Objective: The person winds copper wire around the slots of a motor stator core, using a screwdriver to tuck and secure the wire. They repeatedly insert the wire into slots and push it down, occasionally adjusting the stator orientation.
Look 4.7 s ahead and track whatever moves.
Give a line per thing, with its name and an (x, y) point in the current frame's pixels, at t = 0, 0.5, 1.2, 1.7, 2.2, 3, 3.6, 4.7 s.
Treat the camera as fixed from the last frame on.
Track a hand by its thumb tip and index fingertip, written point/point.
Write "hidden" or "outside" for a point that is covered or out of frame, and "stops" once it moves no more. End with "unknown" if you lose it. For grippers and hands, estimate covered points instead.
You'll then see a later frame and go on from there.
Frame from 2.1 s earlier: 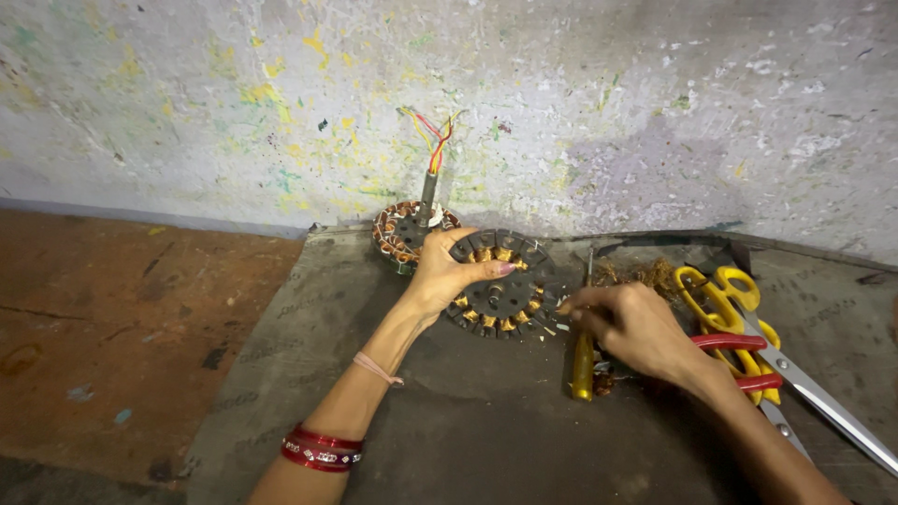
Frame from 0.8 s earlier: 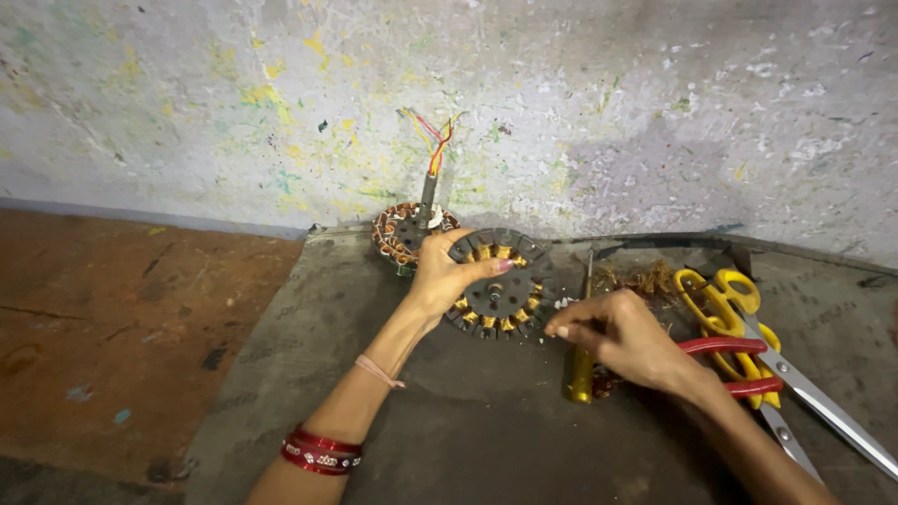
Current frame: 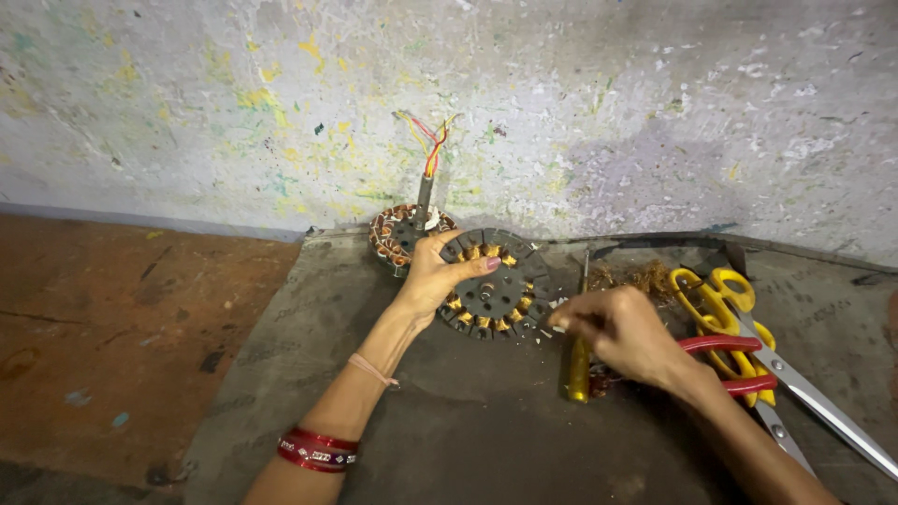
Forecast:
black slotted stator core with copper coils: (487, 286) (485, 285) (489, 289) (491, 290) (488, 290) (488, 292) (508, 297) (497, 298)
right hand: (570, 324)/(555, 317) (587, 316)/(572, 306) (608, 278)/(605, 231) (560, 319)/(561, 314) (555, 322)/(559, 318) (570, 299)/(566, 291) (588, 298)/(587, 290) (564, 304)/(559, 293)

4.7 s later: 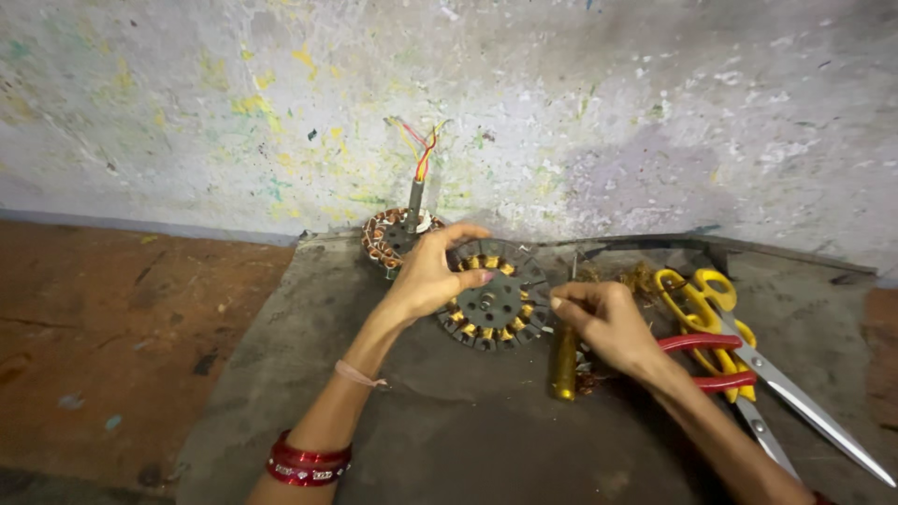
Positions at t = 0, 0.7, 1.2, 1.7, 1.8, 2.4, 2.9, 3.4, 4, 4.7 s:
black slotted stator core with copper coils: (490, 296) (468, 295) (470, 297) (494, 309) stops
left hand: (494, 279)/(487, 238) (494, 296)/(514, 261) (502, 292)/(516, 257) (530, 309)/(541, 269) (532, 306)/(543, 264) (535, 308)/(544, 266) (527, 314)/(538, 265) (532, 313)/(541, 264) (529, 317)/(540, 267) (532, 308)/(540, 263)
right hand: (555, 302)/(550, 292) (564, 291)/(564, 286) (564, 299)/(558, 300) (603, 269)/(594, 278) (607, 268)/(598, 277) (580, 276)/(573, 275) (572, 302)/(580, 299) (563, 293)/(553, 257) (566, 287)/(576, 277) (590, 268)/(567, 269)

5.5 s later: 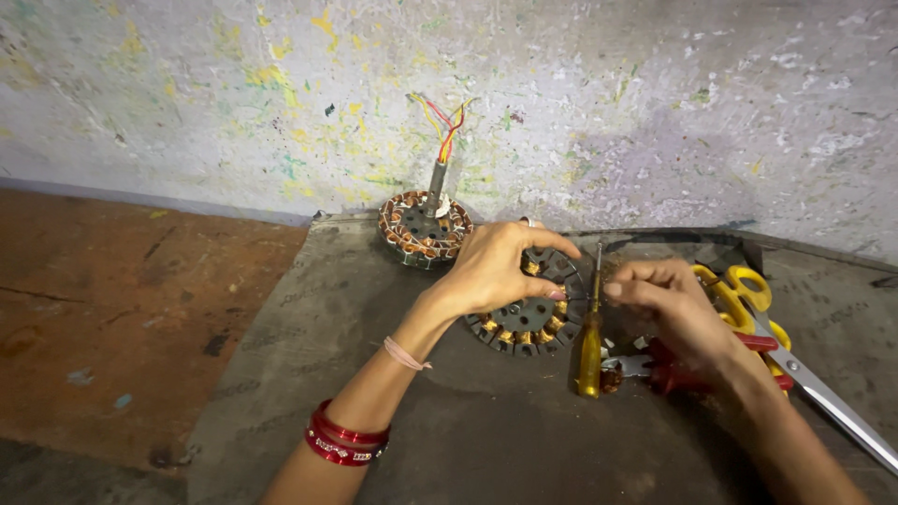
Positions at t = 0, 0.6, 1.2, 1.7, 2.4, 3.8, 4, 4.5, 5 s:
left hand: (560, 306)/(571, 256) (559, 305)/(573, 256) (563, 305)/(575, 256) (562, 305)/(573, 256) (559, 303)/(570, 257) (563, 309)/(574, 259) (566, 305)/(577, 259) (574, 277)/(583, 256) (560, 305)/(574, 255)
right hand: (615, 290)/(624, 308) (605, 292)/(606, 261) (625, 290)/(586, 281) (624, 367)/(635, 379) (613, 299)/(616, 312) (615, 270)/(617, 261) (603, 290)/(617, 298) (623, 272)/(607, 231) (631, 292)/(610, 295)

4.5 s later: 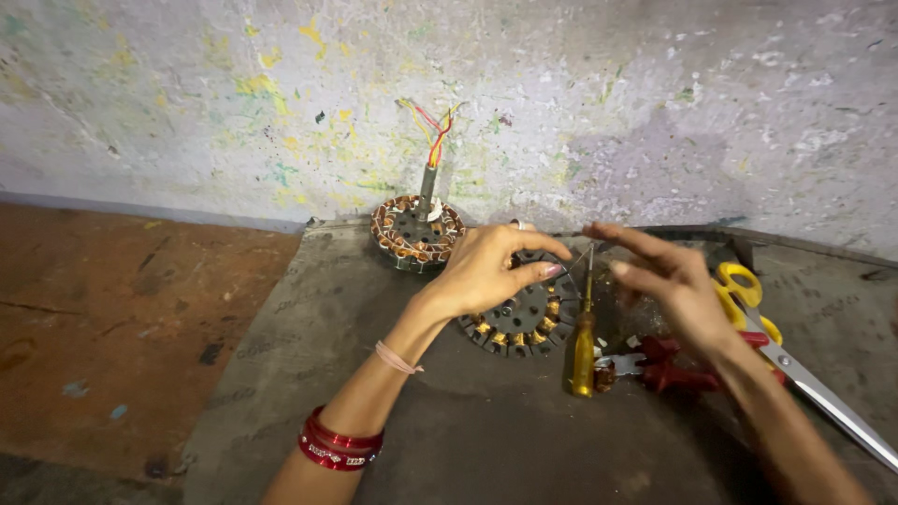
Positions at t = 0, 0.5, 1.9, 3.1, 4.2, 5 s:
left hand: (564, 275)/(573, 254) (552, 303)/(565, 254) (552, 298)/(561, 252) (548, 309)/(553, 248) (550, 282)/(559, 236) (560, 287)/(565, 251)
right hand: (613, 269)/(598, 229) (622, 288)/(601, 292) (612, 293)/(612, 304) (600, 270)/(572, 241) (605, 289)/(586, 251) (636, 260)/(614, 232)

